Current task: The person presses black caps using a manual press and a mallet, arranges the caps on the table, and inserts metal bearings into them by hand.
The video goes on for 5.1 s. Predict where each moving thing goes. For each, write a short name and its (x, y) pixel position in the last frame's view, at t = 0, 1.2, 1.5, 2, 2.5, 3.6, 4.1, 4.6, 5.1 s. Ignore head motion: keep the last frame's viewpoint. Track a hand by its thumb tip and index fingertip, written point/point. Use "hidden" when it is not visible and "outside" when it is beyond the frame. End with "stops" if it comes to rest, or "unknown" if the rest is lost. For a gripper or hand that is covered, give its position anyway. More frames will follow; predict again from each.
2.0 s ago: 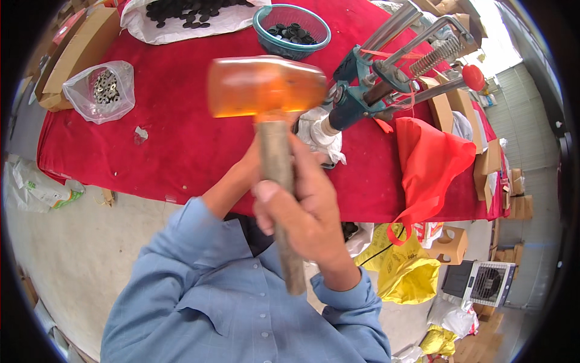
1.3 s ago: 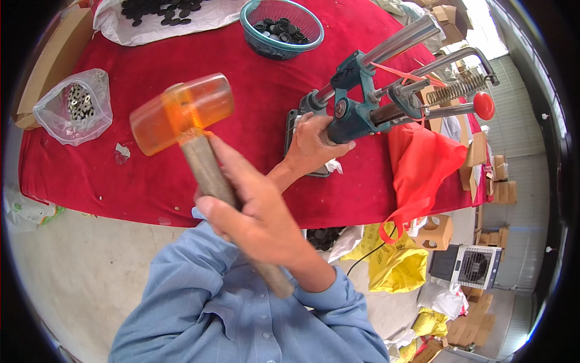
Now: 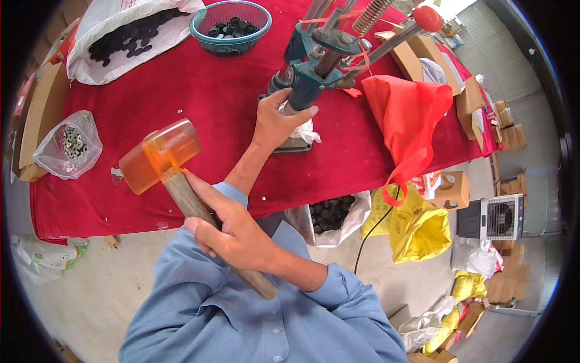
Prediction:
orange mallet with wooden handle: (179, 186) (239, 189) (130, 241) (61, 206) (64, 191) stops
bunch of black plastic caps: (131, 38) (131, 38) (131, 38) (131, 38) (131, 38) (131, 38) (131, 38) (131, 38) (141, 46)
left hand: (314, 110)/(305, 99) (200, 193)/(211, 184) (121, 226)/(128, 221) (45, 204)/(51, 213) (58, 202)/(64, 209) (279, 99)/(289, 94) (230, 129)/(248, 125) (117, 64)/(121, 63) (113, 43)/(105, 44)
right hand: (189, 222)/(188, 171) (219, 220)/(221, 166) (207, 263)/(179, 231) (218, 219)/(200, 203) (311, 153)/(309, 138) (319, 135)/(310, 111) (297, 156)/(291, 144) (160, 48)/(163, 44) (154, 15)/(166, 3)

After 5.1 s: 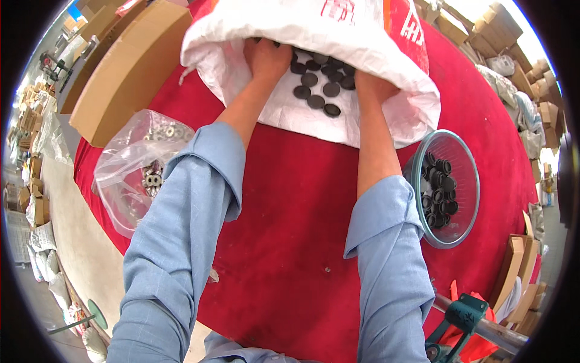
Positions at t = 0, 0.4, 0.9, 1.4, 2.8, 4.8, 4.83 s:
bunch of black plastic caps: (319, 73) (323, 82) (326, 122) (332, 258) (296, 263) (306, 267) (306, 267)
black plastic cap: hidden hidden hidden hidden hidden (272, 190) (260, 183)
left hand: (282, 34)/(270, 25) (320, 49)/(319, 42) (326, 99)/(322, 100) (332, 239)/(335, 223) (278, 256)/(279, 220) (281, 207)/(280, 192) (268, 192)/(266, 176)
right hand: (358, 43)/(378, 38) (334, 53)/(345, 45) (336, 109)/(343, 92) (341, 251)/(359, 226) (293, 272)/(313, 246) (371, 209)/(375, 199) (368, 206)/(372, 197)

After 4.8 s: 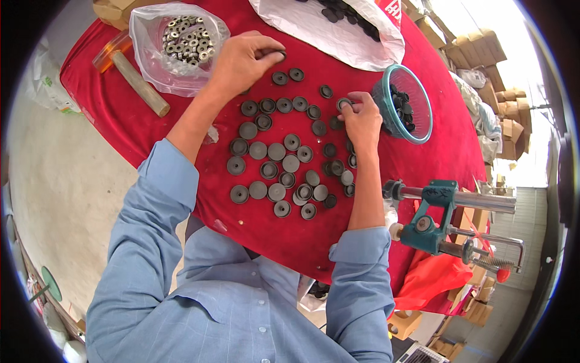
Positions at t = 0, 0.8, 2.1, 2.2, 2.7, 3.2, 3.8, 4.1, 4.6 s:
black plastic cap: (279, 54) (260, 71) hidden hidden hidden hidden hidden hidden hidden
black plastic cap: hidden (241, 85) (276, 77) (275, 77) (276, 78) (283, 77) stops
left hand: (284, 62)/(283, 53) (239, 90)/(244, 74) (284, 83)/(280, 78) (283, 83)/(279, 78) (283, 83)/(279, 77) (291, 149)/(300, 134) (289, 135)/(297, 122) (288, 137)/(297, 124) (306, 163)/(316, 147)
right hand: (346, 102)/(348, 100) (369, 131)/(378, 123) (366, 145)/(373, 134) (358, 146)/(367, 134) (345, 149)/(350, 145) (370, 165)/(377, 150) (344, 183)/(352, 168) (347, 186)/(355, 170) (341, 161)/(344, 156)

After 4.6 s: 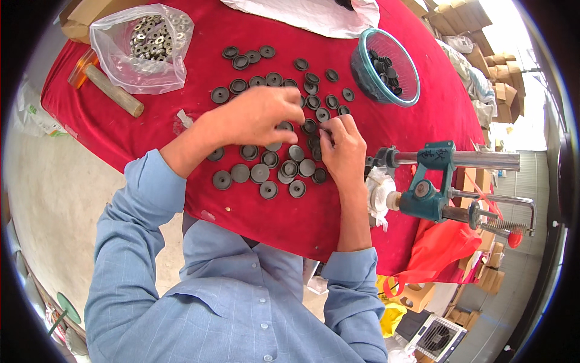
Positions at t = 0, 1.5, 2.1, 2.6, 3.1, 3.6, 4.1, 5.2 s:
black plastic cap: hidden hidden hidden (204, 153) (189, 167) stops
left hand: (287, 139)/(295, 121) (271, 83)/(282, 79) (249, 135)/(258, 118) (201, 156)/(198, 147) (241, 183)/(246, 167) (253, 186)/(259, 168) (244, 207)/(244, 197) (236, 140)/(242, 125)
right hand: (325, 133)/(327, 127) (304, 173)/(305, 155) (323, 189)/(326, 182) (304, 201)/(310, 189) (292, 161)/(295, 146) (282, 185)/(285, 165) (291, 196)/(292, 192) (287, 142)/(288, 129)

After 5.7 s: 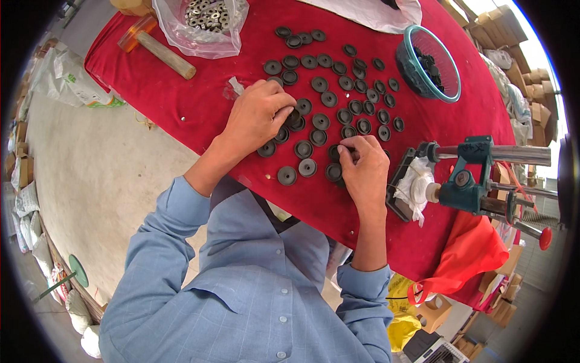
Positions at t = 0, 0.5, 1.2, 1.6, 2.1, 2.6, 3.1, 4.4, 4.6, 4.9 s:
bunch of black plastic caps: (322, 103) (322, 103) (322, 103) (322, 103) (321, 112) (309, 111) (321, 110) stops
black plastic cap: hidden hidden hidden hidden hidden hidden hidden (340, 172) (366, 181) (365, 181)
left hand: (288, 106)/(292, 98) (274, 90)/(273, 75) (263, 67)/(262, 48) (291, 87)/(292, 49) (353, 89)/(359, 60) (334, 66)/(341, 42) (340, 76)/(348, 52) (293, 177)/(310, 146) (303, 152)/(314, 120) (308, 162)/(321, 128)
right hand: (344, 148)/(346, 141) (312, 118)/(315, 110) (322, 137)/(327, 122) (345, 147)/(374, 129) (381, 91)/(399, 84) (346, 73)/(355, 57) (354, 149)/(390, 125) (333, 173)/(346, 160) (357, 181)/(369, 171) (358, 180)/(369, 172)

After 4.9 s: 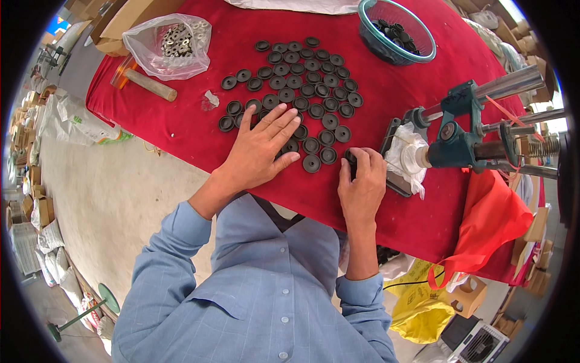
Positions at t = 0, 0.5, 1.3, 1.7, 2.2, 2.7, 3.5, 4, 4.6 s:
clear plastic bag of metal bearings: (170, 46) (170, 46) (170, 46) (170, 46) (170, 46) (177, 44) (173, 23) (154, 20) (165, 20)
left hand: (292, 153)/(296, 118) (268, 147)/(264, 107) (248, 152)/(226, 114) (270, 160)/(263, 117) (216, 119)/(207, 93) (191, 56)/(179, 37) (186, 49)/(186, 41) outside outside
right hand: (346, 162)/(355, 151) (351, 161)/(359, 142) (345, 168)/(349, 147) (342, 165)/(344, 148) (340, 166)/(347, 148) (349, 167)/(355, 150) (343, 175)/(348, 157) (344, 173)/(344, 161) (346, 172)/(345, 161)

